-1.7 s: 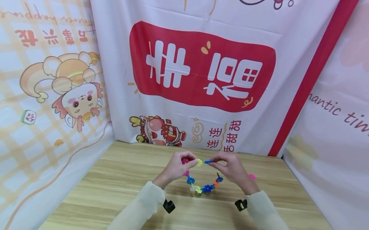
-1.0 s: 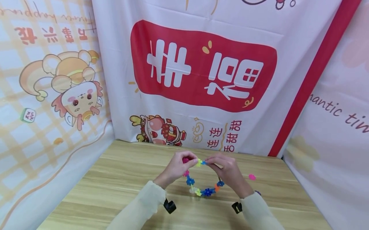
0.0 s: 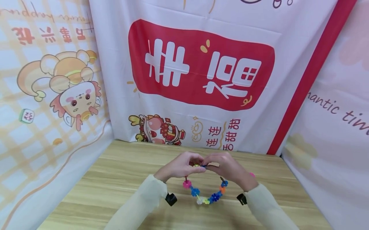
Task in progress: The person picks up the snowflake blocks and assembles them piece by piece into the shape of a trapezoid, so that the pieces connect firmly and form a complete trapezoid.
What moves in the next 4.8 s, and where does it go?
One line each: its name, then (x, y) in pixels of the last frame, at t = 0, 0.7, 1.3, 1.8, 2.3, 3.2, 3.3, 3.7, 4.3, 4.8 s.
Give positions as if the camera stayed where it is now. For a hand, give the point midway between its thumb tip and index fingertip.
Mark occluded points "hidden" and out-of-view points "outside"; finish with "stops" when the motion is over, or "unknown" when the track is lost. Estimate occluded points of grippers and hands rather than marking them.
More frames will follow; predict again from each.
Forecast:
multicolored snowflake block chain: (206, 201) (199, 192) (198, 192) (197, 191) (198, 191) (202, 197) (205, 199) (207, 188) stops
blue snowflake block: (203, 166) (197, 164) (196, 165) (196, 165) (197, 165) (201, 166) (200, 166) (197, 165) (192, 165) (191, 166)
purple snowflake block: (256, 191) (256, 191) (256, 192) (233, 172) (209, 165) (203, 163) (205, 164) (204, 163) (197, 160) (195, 160)
left hand: (204, 167) (196, 166) (195, 167) (195, 166) (196, 166) (200, 167) (201, 165) (199, 162) (193, 160) (192, 160)
right hand: (201, 167) (247, 181) (252, 192) (231, 172) (209, 164) (201, 163) (201, 162) (204, 160) (231, 165) (232, 172)

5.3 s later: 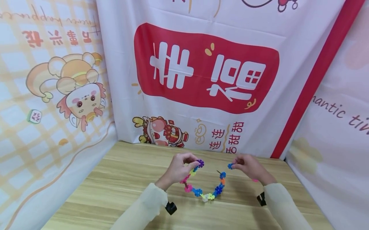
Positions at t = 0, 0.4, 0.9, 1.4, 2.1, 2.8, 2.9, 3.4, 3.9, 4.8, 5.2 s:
multicolored snowflake block chain: (211, 196) (212, 197) (211, 198) (211, 197) (210, 200) (217, 201) (217, 201) (214, 194) (214, 195) (215, 197) (217, 198)
purple snowflake block: (200, 164) (201, 164) (200, 164) (200, 165) (200, 166) (198, 167) (197, 168) (194, 166) stops
blue snowflake block: (231, 166) (216, 163) (208, 164) (207, 166) (206, 166) (204, 169) (204, 168) (200, 167) stops
pink snowflake block: (255, 180) (255, 180) (255, 180) (255, 180) (255, 180) (255, 180) (255, 180) (255, 180) (253, 179) (253, 184) (249, 176)
left hand: (196, 163) (197, 162) (196, 163) (196, 164) (198, 164) (204, 170) (204, 170) (199, 169) stops
right hand: (229, 166) (215, 165) (209, 166) (208, 169) (207, 168) (206, 170) (211, 167) (247, 172) (250, 179) (252, 185) (247, 177)

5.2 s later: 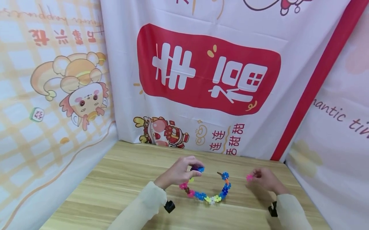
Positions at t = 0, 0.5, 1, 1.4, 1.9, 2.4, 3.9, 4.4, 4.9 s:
multicolored snowflake block chain: (217, 199) (218, 199) (219, 198) (219, 198) (218, 200) (216, 201) (222, 191) stops
pink snowflake block: (250, 178) (234, 163) (215, 167) (212, 167) stops
right hand: (247, 178) (229, 165) (210, 169) (208, 168) (207, 168) (219, 170) (214, 169) (212, 167) (212, 165)

